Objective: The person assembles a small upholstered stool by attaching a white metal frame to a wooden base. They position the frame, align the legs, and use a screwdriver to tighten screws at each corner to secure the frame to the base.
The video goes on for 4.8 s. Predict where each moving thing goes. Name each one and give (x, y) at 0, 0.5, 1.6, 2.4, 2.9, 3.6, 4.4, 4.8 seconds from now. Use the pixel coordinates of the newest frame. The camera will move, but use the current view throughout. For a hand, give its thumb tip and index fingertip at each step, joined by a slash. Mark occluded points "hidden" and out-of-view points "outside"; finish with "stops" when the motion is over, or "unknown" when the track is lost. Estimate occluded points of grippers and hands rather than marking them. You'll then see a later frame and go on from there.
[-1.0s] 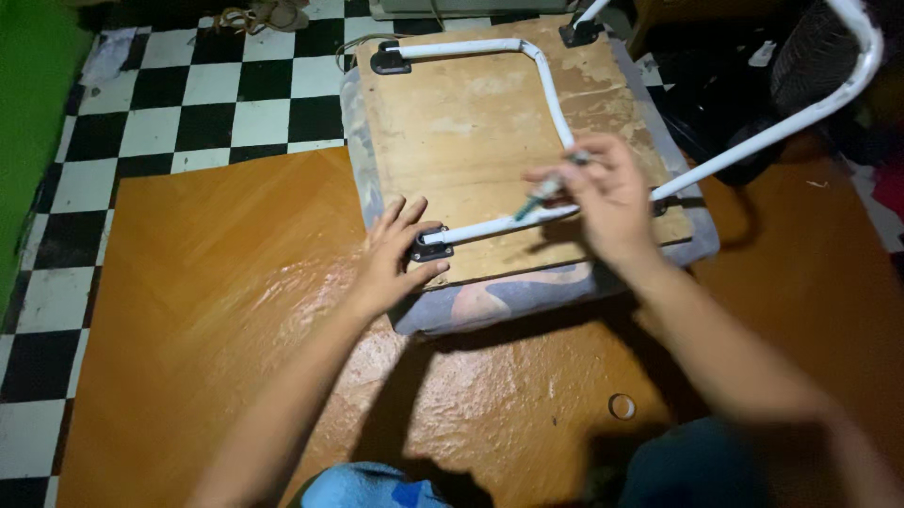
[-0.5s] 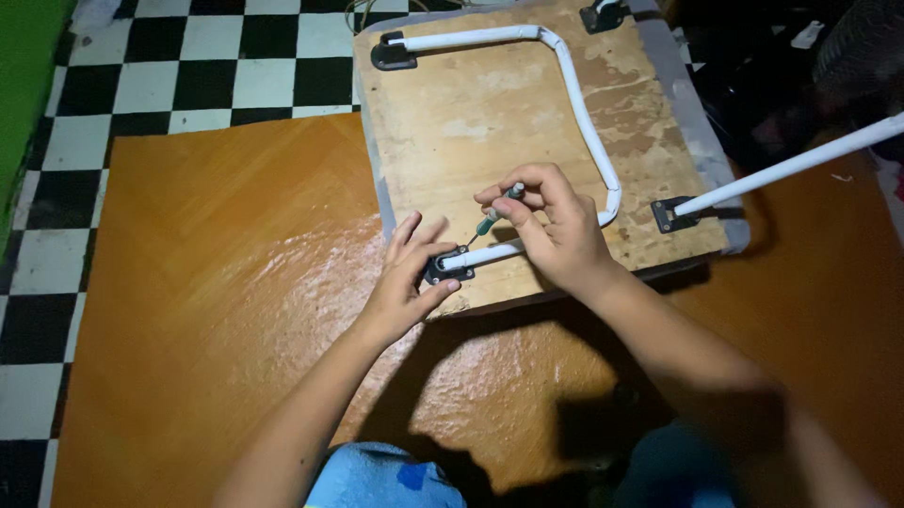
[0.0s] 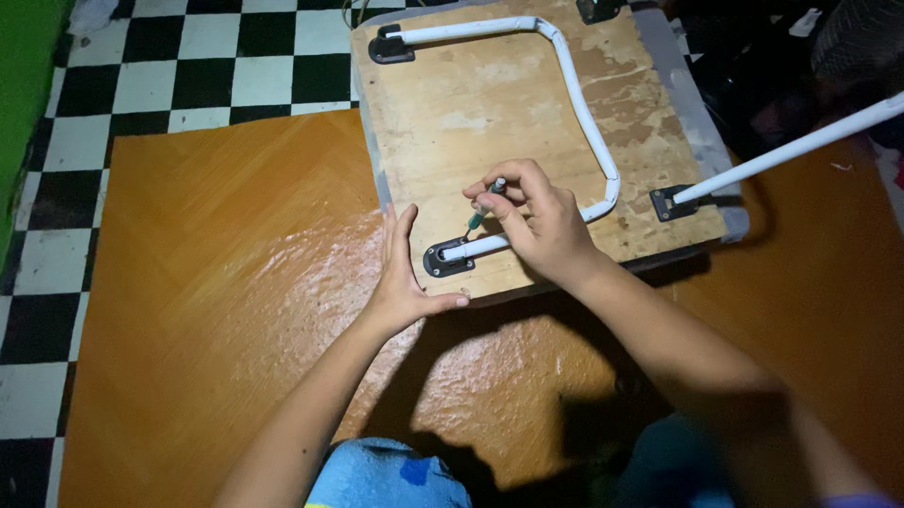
small green-handled screwdriver: (483, 207) (469, 219) (473, 208) (454, 230) (459, 224) (473, 216) (467, 227) (472, 225)
left hand: (466, 304)/(407, 206) (464, 302)/(408, 206) (448, 273)/(434, 239) stops
right hand: (485, 197)/(489, 180) (479, 214)/(467, 183) (477, 200)/(473, 172) (460, 218)/(441, 194) (446, 234)/(459, 203) (472, 215)/(479, 181) (465, 227)/(468, 199) (485, 214)/(481, 190)

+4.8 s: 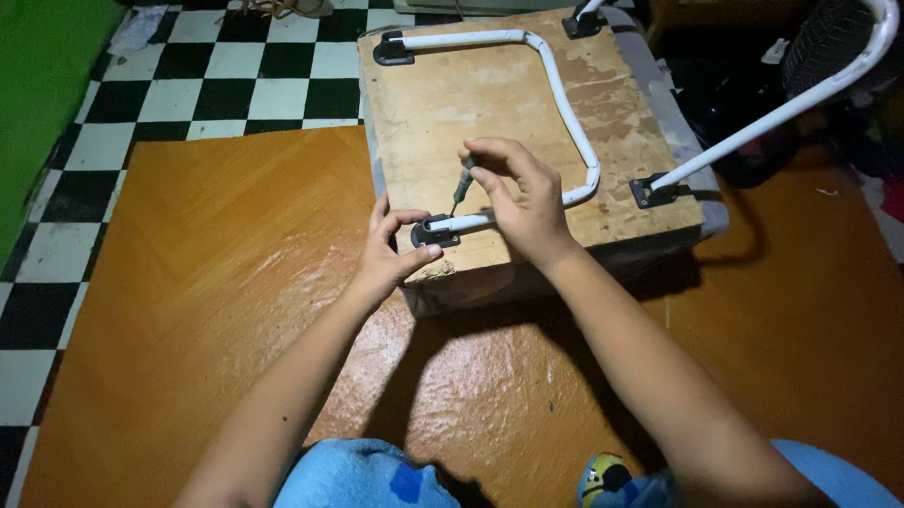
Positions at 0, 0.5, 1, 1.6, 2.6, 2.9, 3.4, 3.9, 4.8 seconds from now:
right hand: (476, 173)/(472, 145) (444, 187)/(440, 162) (447, 186)/(452, 146) (450, 189)/(461, 147) (463, 186)/(468, 141) (468, 190)/(470, 148) (450, 196)/(450, 164) (468, 181)/(461, 154) (457, 191)/(452, 147)

